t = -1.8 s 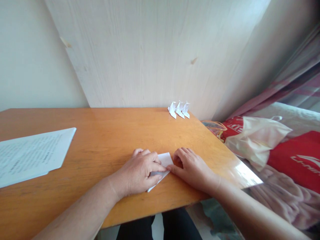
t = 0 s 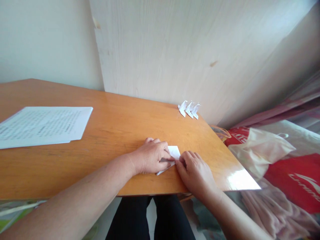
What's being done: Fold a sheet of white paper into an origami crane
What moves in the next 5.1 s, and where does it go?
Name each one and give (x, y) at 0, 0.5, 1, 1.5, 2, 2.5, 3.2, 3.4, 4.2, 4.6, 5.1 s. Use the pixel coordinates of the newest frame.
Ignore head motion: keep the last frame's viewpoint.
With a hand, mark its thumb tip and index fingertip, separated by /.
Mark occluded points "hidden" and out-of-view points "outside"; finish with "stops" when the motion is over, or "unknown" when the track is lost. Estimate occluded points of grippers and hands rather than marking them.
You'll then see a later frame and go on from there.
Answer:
folded white origami paper: (171, 155) (172, 154) (171, 154) (172, 154) (172, 154) (172, 154) (172, 155) (171, 157) (170, 157) (171, 176) (176, 195)
left hand: (171, 165)/(174, 163) (165, 160)/(175, 163) (166, 163)/(173, 164) (166, 164)/(173, 165) (165, 164)/(173, 165) (165, 164)/(173, 164) (164, 163)/(175, 164) (164, 162)/(175, 163) (164, 161)/(173, 162) (169, 186)/(172, 183) (161, 202)/(152, 177)
right hand: (180, 161)/(182, 166) (176, 164)/(177, 169) (171, 167)/(172, 172) (169, 169)/(170, 175) (168, 171)/(169, 175) (166, 172)/(168, 177) (165, 172)/(169, 178) (176, 165)/(177, 170) (186, 190)/(182, 199) (176, 197)/(163, 208) (180, 227)/(169, 232)

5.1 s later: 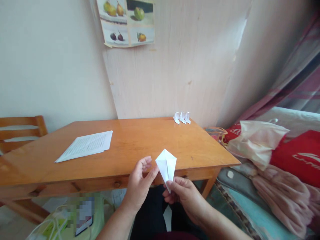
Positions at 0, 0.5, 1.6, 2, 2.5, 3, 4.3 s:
folded white origami paper: (166, 167) (161, 180) (153, 177) (160, 185) (164, 189) (167, 183) (152, 175)
left hand: (156, 167)/(152, 159) (162, 175)/(163, 175) (155, 169)/(153, 165) (162, 178)/(163, 171) (167, 181)/(169, 173) (159, 177)/(164, 182) (153, 169)/(152, 167)
right hand: (169, 180)/(166, 190) (165, 203)/(166, 213) (157, 215)/(159, 225) (173, 180)/(171, 186) (174, 180)/(174, 189) (166, 195)/(164, 203) (161, 209)/(163, 219)

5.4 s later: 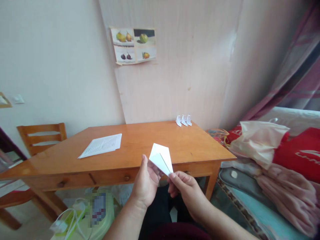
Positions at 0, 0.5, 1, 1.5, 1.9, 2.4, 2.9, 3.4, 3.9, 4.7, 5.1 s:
folded white origami paper: (161, 158) (159, 161) (163, 164) (171, 169) (172, 162) (170, 153) stops
left hand: (148, 155)/(159, 153) (161, 160)/(162, 157) (164, 163)/(166, 161) (174, 175)/(176, 177) (168, 164)/(171, 162) (163, 157)/(169, 156) (165, 160)/(167, 162) (165, 160)/(166, 162) (164, 156)/(164, 160) (164, 157)/(164, 159) (162, 153)/(165, 158)
right hand: (172, 174)/(169, 184) (169, 178)/(167, 188) (174, 172)/(171, 178) (176, 173)/(175, 176) (180, 165)/(175, 164) (177, 156)/(173, 156) (176, 161)/(174, 160) (175, 159)/(176, 162) (176, 156)/(177, 157) stops

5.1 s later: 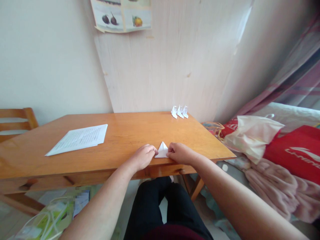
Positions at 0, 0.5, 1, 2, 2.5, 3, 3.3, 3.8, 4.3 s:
left hand: (154, 151)/(157, 156) (159, 155)/(160, 154) (159, 158)/(166, 157) (159, 157)/(166, 156) (159, 158)/(167, 157) (158, 158)/(168, 153) (158, 156)/(164, 151) stops
right hand: (170, 155)/(171, 155) (170, 155)/(170, 156) (171, 152)/(172, 156) (173, 157)/(175, 155) (176, 155)/(171, 155) (170, 166)/(166, 161) (168, 164)/(167, 163) (166, 165)/(165, 164) (165, 167)/(164, 165)

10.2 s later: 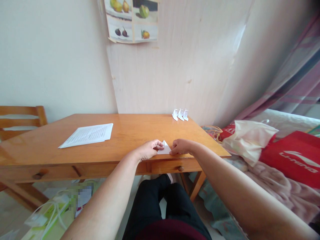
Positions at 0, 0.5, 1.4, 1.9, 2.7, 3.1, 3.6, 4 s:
folded white origami paper: (165, 149) (164, 148) (165, 139) (162, 139) (165, 146) stops
left hand: (158, 155)/(165, 148) (158, 150)/(160, 148) (166, 151)/(162, 139) (158, 141)/(159, 136) (160, 154)/(168, 150) (161, 155)/(165, 150) (160, 154)/(159, 156) (160, 153)/(159, 156)
right hand: (172, 155)/(175, 153) (172, 153)/(173, 152) (166, 144)/(168, 146) (167, 139)/(168, 143) (174, 149)/(170, 148) (170, 155)/(170, 156) stops

